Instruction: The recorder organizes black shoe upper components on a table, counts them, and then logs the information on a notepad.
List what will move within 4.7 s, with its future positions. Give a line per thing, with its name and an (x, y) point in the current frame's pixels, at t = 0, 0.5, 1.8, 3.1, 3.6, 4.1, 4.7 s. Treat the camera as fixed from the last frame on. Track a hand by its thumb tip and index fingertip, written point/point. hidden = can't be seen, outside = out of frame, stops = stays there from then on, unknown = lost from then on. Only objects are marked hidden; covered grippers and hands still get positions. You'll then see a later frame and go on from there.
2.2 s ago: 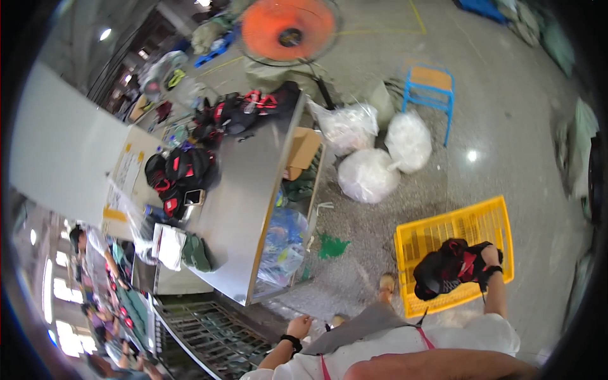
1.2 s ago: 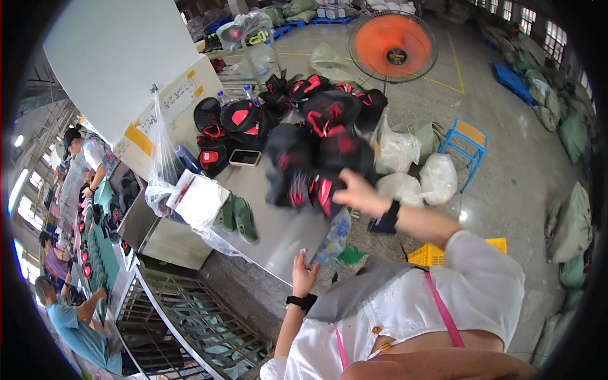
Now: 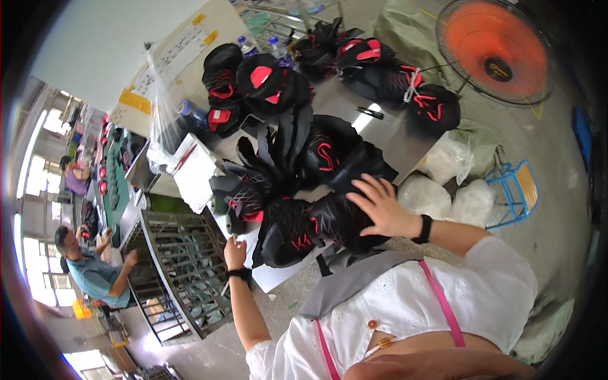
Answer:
bundle of black and red shoe uppers: (304, 185) (300, 194) (312, 173) (319, 170) (323, 174) (321, 174) (319, 170)
left hand: (242, 241)/(236, 238) (289, 246)/(268, 245) (275, 253)/(244, 250) (286, 168)/(287, 162) (294, 172)/(288, 168) (291, 169)/(286, 167) (294, 167)/(290, 166)
right hand: (365, 234)/(351, 196) (352, 252)/(355, 197) (349, 230)/(325, 219) (335, 151)/(334, 144) (317, 146)/(313, 150) (299, 159)/(303, 157) (301, 144)/(301, 141)

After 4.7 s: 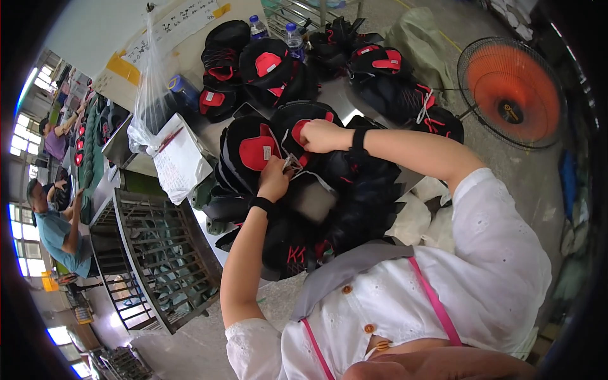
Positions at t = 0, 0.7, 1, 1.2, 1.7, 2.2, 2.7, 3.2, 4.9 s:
bundle of black and red shoe uppers: (318, 180) (307, 184) (314, 179) (315, 184) (302, 194) (332, 184) (336, 170) (320, 153) (319, 199)
stack of black and red shoe uppers: hidden hidden hidden hidden hidden hidden hidden (241, 195) (247, 211)
white tie string: (294, 166) (295, 164) (309, 141) (302, 149) (292, 148) (270, 120) (296, 94) (319, 79) (320, 84)
left hand: (291, 172)/(287, 170) (292, 169)/(287, 167) (298, 166)/(293, 164) (311, 162)/(303, 159) (306, 156)/(304, 158) (255, 156)/(254, 155) (245, 120)/(236, 116) (347, 124)/(320, 110) (313, 240)/(304, 222)
right hand: (304, 150)/(304, 146) (297, 151)/(298, 150) (326, 101)/(328, 105) (308, 120)/(314, 127) (293, 138)/(291, 138) (320, 106)/(325, 106) (302, 115)/(304, 116) (326, 98)/(327, 102) (365, 86)/(366, 73)

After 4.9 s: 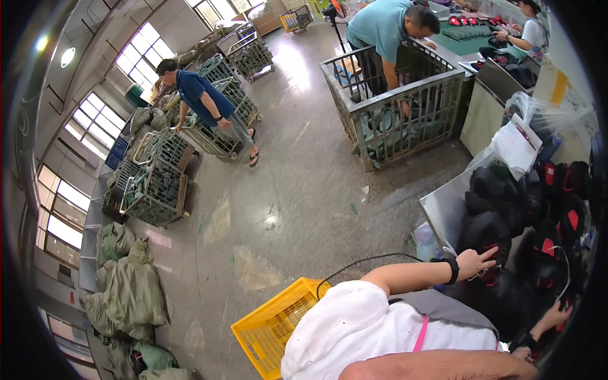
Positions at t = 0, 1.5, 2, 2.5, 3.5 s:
white tie string: (565, 271) (486, 278) hidden hidden hidden
left hand: (477, 273)/(495, 265) (479, 255)/(490, 243) (481, 257)/(494, 249) (476, 264)/(486, 256) (475, 262)/(486, 249)
right hand: (559, 306)/(565, 306) (482, 304)/(483, 296) (473, 306)/(474, 302) (475, 303)/(475, 298) (482, 305)/(486, 290)

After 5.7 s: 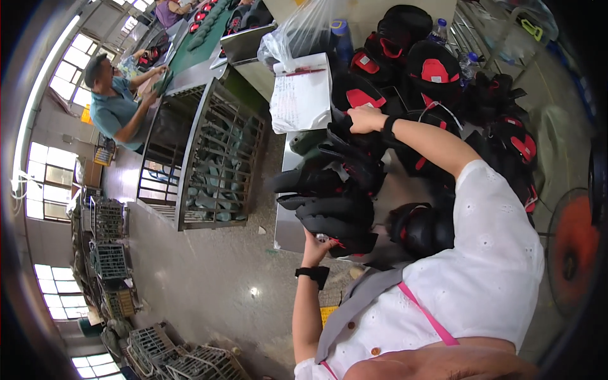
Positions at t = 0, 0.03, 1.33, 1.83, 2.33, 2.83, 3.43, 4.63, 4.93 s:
stack of black and red shoe uppers: (340, 176) (341, 176) (235, 225) (205, 179) (179, 147) (186, 92) (192, 11) (258, 14) (245, 8)
left hand: (339, 239)/(318, 218) (339, 238)/(318, 216) (268, 267)/(238, 241) (224, 233)/(216, 221) (205, 207)/(194, 193) (197, 148)/(189, 138) (198, 49)/(182, 40) (269, 23)/(270, 8) (249, 10)/(249, 0)
right hand: (355, 127)/(353, 115) (356, 129)/(353, 117) (252, 239)/(236, 234) (208, 185)/(207, 178) (175, 129)/(177, 117) (177, 85)/(180, 77) (193, 12)/(189, 8) outside (204, 36)/(204, 35)

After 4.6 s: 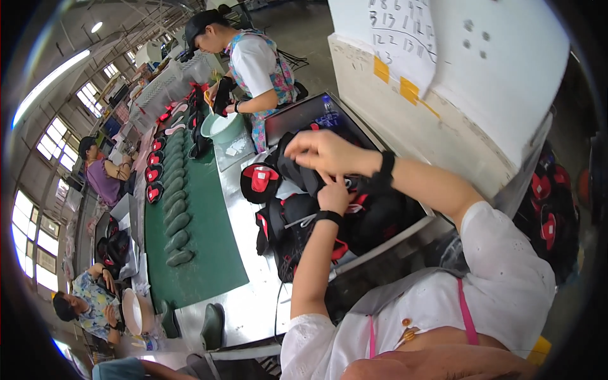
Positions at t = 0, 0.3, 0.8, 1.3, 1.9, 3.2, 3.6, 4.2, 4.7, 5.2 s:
bundle of black and red shoe uppers: (553, 237) (553, 237) (553, 237) (556, 240) (556, 237) hidden hidden hidden hidden outside
white tie string: hidden hidden (559, 308) (525, 244) (535, 271) hidden hidden hidden hidden hidden
left hand: (353, 196)/(337, 167) (354, 193)/(344, 170) (538, 260)/(542, 254) (533, 238)/(541, 224) (540, 257)/(535, 258) unknown
right hand: (301, 161)/(293, 156) (435, 310)/(427, 308) (515, 311)/(514, 307) (532, 299)/(546, 296) (539, 284)/(537, 285) unknown

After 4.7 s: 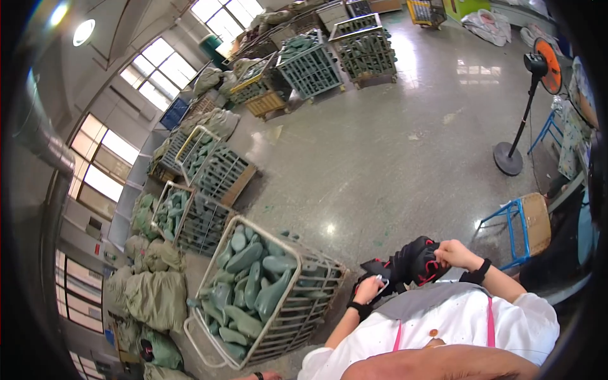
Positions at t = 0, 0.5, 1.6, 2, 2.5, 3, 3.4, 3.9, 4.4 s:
bundle of black and red shoe uppers: (407, 266) (416, 182) (449, 88) (469, 55) (494, 50) (525, 51) hidden hidden hidden
white tie string: (382, 283) (399, 189) (476, 90) (487, 71) (503, 63) (542, 51) hidden hidden (574, 85)
left hand: (379, 281)/(381, 287) (391, 190)/(394, 198) (416, 99)/(413, 99) (435, 70)/(433, 73) (460, 52)/(459, 55) (512, 44)/(514, 47) (549, 45)/(551, 48) unknown
right hand: (437, 255)/(441, 263) (466, 179)/(470, 180) (465, 79)/(466, 86) (493, 49)/(491, 52) (508, 40)/(507, 42) (532, 49)/(532, 52) unknown

